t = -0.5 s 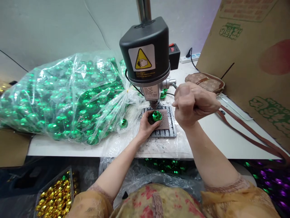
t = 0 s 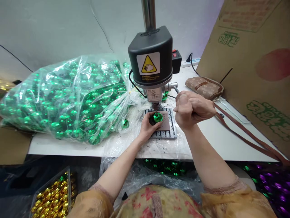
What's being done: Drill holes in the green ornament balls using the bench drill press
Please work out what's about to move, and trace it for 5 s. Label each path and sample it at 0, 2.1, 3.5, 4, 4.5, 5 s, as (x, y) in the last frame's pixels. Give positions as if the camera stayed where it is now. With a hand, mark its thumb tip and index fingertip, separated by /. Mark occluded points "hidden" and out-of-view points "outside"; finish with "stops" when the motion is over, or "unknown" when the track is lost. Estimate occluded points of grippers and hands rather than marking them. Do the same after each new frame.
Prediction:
drill press feed lever: (177, 91) (176, 78) (179, 79) (178, 88) (176, 90) (176, 90)
left hand: (162, 121)/(156, 113) (148, 100)/(146, 97) (160, 121)/(156, 112) stops
right hand: (179, 96)/(181, 113) (192, 27)/(177, 73) (189, 40)/(178, 78) (189, 78)/(180, 103) (185, 91)/(184, 111) (181, 94)/(182, 112)

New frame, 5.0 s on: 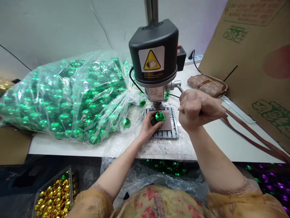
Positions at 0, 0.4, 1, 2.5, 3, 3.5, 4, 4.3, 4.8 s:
drill press feed lever: (181, 90) (182, 81) (182, 79) (183, 82) (184, 87) (182, 88) (181, 89) (183, 80) (182, 81)
green ornament ball: (159, 117) (164, 137) hidden hidden hidden hidden hidden hidden hidden
green ornament ball: (142, 104) (142, 104) (143, 103) (161, 117) (161, 117) (160, 117) (160, 118) (156, 122) (172, 187)
green ornament ball: (126, 124) (126, 124) (126, 124) (126, 124) (126, 124) (126, 124) (126, 124) (126, 124) (137, 120)
left hand: (163, 121)/(158, 112) (170, 144)/(162, 132) (148, 104)/(147, 102) (161, 122)/(157, 112) (161, 122)/(157, 111) (161, 122)/(157, 112) (161, 122)/(157, 112) (161, 126)/(154, 118) (131, 122)/(133, 123)
right hand: (186, 94)/(186, 112) (194, 34)/(184, 77) (197, 36)/(184, 78) (196, 51)/(184, 88) (194, 77)/(187, 103) (187, 91)/(187, 112) (186, 90)/(186, 111) (192, 40)/(184, 81) (197, 39)/(184, 81)

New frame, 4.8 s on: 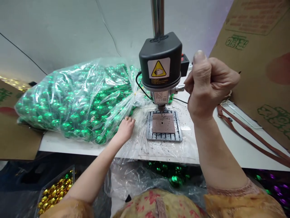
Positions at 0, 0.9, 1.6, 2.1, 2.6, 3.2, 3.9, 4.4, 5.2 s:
drill press feed lever: (185, 86) (186, 87) (185, 87) (186, 89) (185, 92) (185, 93) (185, 85) stops
green ornament ball: (144, 120) (160, 115) (163, 117) (164, 118) (164, 118) (164, 119) (167, 143) hidden hidden
left hand: (135, 123)/(138, 125) (157, 115)/(156, 110) (163, 122)/(160, 113) (166, 123)/(161, 114) (165, 124)/(161, 115) (166, 123)/(161, 115) (172, 149)/(169, 139) (140, 105)/(142, 104) (145, 114)/(144, 108)
right hand: (198, 51)/(187, 85) (197, 53)/(188, 87) (198, 57)/(188, 89) (197, 70)/(188, 98) (194, 88)/(192, 110) (190, 97)/(190, 114) (196, 50)/(188, 82) (195, 52)/(187, 84) (200, 53)/(187, 88)

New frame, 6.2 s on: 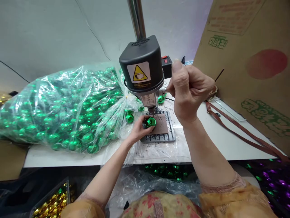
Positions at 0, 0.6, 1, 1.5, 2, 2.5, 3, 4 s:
green ornament ball: (151, 122) (156, 121) (156, 122) (156, 121) (156, 121) (162, 168) hidden hidden
green ornament ball: (141, 109) (141, 109) (141, 109) (141, 109) (141, 109) (141, 109) (141, 107) (154, 120)
left hand: (152, 126)/(151, 116) (159, 125)/(153, 116) (159, 125)/(154, 117) (159, 125)/(154, 117) (159, 124)/(153, 117) (149, 132)/(150, 129) (146, 107)/(144, 105) (157, 125)/(153, 115)
right hand: (176, 62)/(171, 92) (174, 64)/(172, 95) (176, 85)/(174, 108) (175, 98)/(177, 115) (165, 92)/(165, 103) (174, 57)/(170, 88) (172, 57)/(169, 91) (174, 61)/(172, 92)

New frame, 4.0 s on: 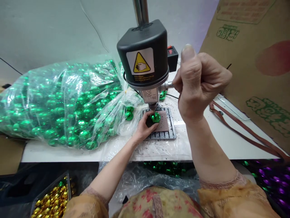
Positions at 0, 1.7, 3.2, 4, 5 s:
drill press feed lever: (173, 84) (174, 91) (173, 83) (175, 73) (175, 78)
green ornament ball: (129, 115) (129, 115) (149, 119) (156, 118) (155, 115)
left hand: (158, 123)/(154, 112) (159, 123)/(154, 113) (151, 122)/(147, 113) (157, 122)/(154, 112) (155, 116)/(153, 109)
right hand: (185, 46)/(179, 86) (178, 91)/(183, 112) (185, 46)/(175, 85) (184, 23)/(173, 72) outside/(175, 56)

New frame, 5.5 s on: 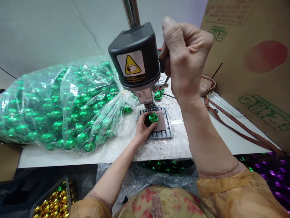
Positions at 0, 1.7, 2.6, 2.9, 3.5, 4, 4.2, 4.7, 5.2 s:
drill press feed lever: (166, 78) (166, 90) (162, 83) (163, 82) (164, 83) (165, 81) (164, 82) (165, 88) (165, 89)
green ornament ball: hidden hidden hidden (131, 109) (146, 117) (152, 118) stops
left hand: (157, 122)/(151, 113) (157, 122)/(151, 114) (128, 113)/(132, 110) (134, 112)/(132, 107) (147, 118)/(145, 111) (155, 122)/(150, 112) stops
right hand: (164, 5)/(166, 57) (172, 88)/(172, 110) (170, 38)/(164, 78) (183, 38)/(165, 79) (185, 34)/(167, 82) (169, 41)/(168, 84) (171, 43)/(169, 84) (173, 77)/(172, 103) (172, 85)/(174, 108)

